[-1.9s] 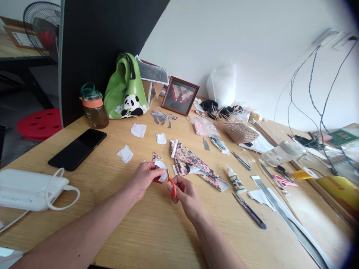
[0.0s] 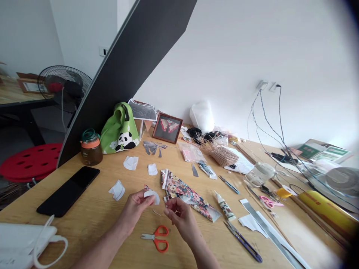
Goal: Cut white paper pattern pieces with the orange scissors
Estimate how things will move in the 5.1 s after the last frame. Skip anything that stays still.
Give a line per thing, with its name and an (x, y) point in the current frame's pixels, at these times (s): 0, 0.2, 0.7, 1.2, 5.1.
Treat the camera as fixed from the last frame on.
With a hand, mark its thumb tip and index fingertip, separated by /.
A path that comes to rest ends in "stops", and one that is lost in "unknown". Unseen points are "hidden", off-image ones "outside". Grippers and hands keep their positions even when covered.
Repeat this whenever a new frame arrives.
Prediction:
small white pattern piece with floral backing: (152, 197) (156, 200) (151, 194) (152, 195) (161, 143)
left hand: (156, 196)/(155, 203) (161, 202)/(161, 209) (156, 196)/(159, 194) (152, 191)/(154, 195) unknown
right hand: (164, 209)/(166, 208) (160, 206)/(163, 204) (161, 196)/(157, 198) (163, 200)/(154, 198) (164, 144)/(161, 142)

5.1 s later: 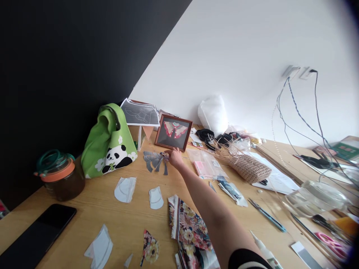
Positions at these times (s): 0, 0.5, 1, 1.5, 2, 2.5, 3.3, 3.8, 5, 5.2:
small floral fabric scrap: (150, 248) (150, 248) (150, 248) (150, 248) (150, 248) (148, 230) (178, 165) hidden (186, 174) (186, 174)
right hand: (169, 156)/(165, 152) (198, 181)/(194, 177) outside outside (157, 261)/(155, 254) (154, 227)/(154, 225) (175, 169)/(176, 165) (173, 168)/(172, 162) (154, 253)/(151, 246) (159, 245)/(156, 240)

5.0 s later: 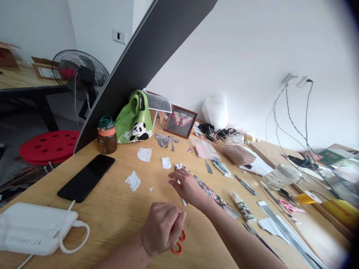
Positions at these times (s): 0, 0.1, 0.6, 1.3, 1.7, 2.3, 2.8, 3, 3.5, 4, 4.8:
orange-handled scissors: (179, 242) (179, 242) (179, 242) (179, 242) (179, 242) (179, 242) (179, 242) (179, 242) (179, 242) (172, 240) (183, 231)
large white paper pattern piece: (144, 155) (144, 155) (144, 155) (144, 155) (144, 155) (144, 154) (151, 154) (161, 156) (167, 185) (170, 191) (165, 185)
left hand: (181, 214)/(181, 229) (180, 213)/(180, 228) (180, 214)/(179, 229) (180, 214)/(176, 231) (180, 214)/(178, 230) (176, 205)/(174, 221) (171, 192)/(169, 208) (158, 176)/(160, 183) (171, 185)/(174, 182) (175, 190)/(176, 192) (167, 184)/(170, 183)
right hand: (171, 181)/(169, 179) (175, 177)/(172, 176) (180, 178)/(177, 177) (184, 157)/(182, 157) (163, 152)/(164, 153) (148, 150)/(150, 151) (152, 148)/(154, 150) (161, 151)/(164, 150) (173, 173)/(176, 173) (175, 243)/(173, 246) (187, 234)/(186, 238)

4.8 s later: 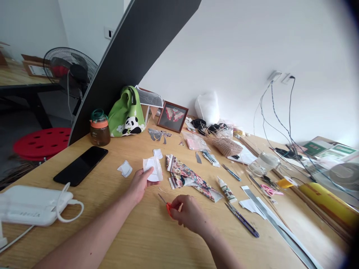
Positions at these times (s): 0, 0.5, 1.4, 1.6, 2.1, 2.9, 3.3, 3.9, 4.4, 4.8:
orange-handled scissors: (168, 206) (169, 189) (170, 186) (176, 186) (173, 194) (173, 195) (173, 195) (175, 192) (176, 189) (172, 193)
left hand: (155, 168)/(158, 168) (154, 167)/(159, 165) (150, 163)/(155, 163) (155, 168)/(155, 165) (161, 174)/(159, 168) (165, 181)/(163, 176) (156, 165)/(160, 168) (155, 169)/(153, 168) (154, 171)/(153, 164) (156, 172)/(155, 165)
right hand: (172, 209)/(172, 213) (169, 193)/(166, 193) (169, 186)/(167, 188) (175, 187)/(173, 189) (170, 197)/(170, 200) (170, 199)/(171, 203) (170, 197)/(171, 202) (172, 193)/(173, 199) (173, 188)/(173, 195) (170, 192)/(169, 198)

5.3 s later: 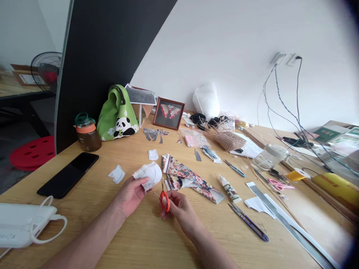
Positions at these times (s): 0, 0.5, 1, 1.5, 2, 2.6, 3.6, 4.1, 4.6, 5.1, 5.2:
orange-handled scissors: (164, 198) (174, 188) (159, 206) stops
left hand: (149, 178)/(149, 170) (153, 182)/(153, 173) (149, 178)/(148, 171) (153, 182)/(151, 174) (156, 186)/(153, 175) stops
right hand: (163, 197)/(163, 204) (175, 186)/(171, 192) (152, 207)/(159, 209) (153, 204)/(159, 208) (156, 207)/(160, 210) (156, 205)/(160, 211) (153, 206)/(162, 210) (153, 204)/(161, 210) (153, 206)/(162, 212) (154, 205)/(162, 211) (155, 204)/(161, 211)

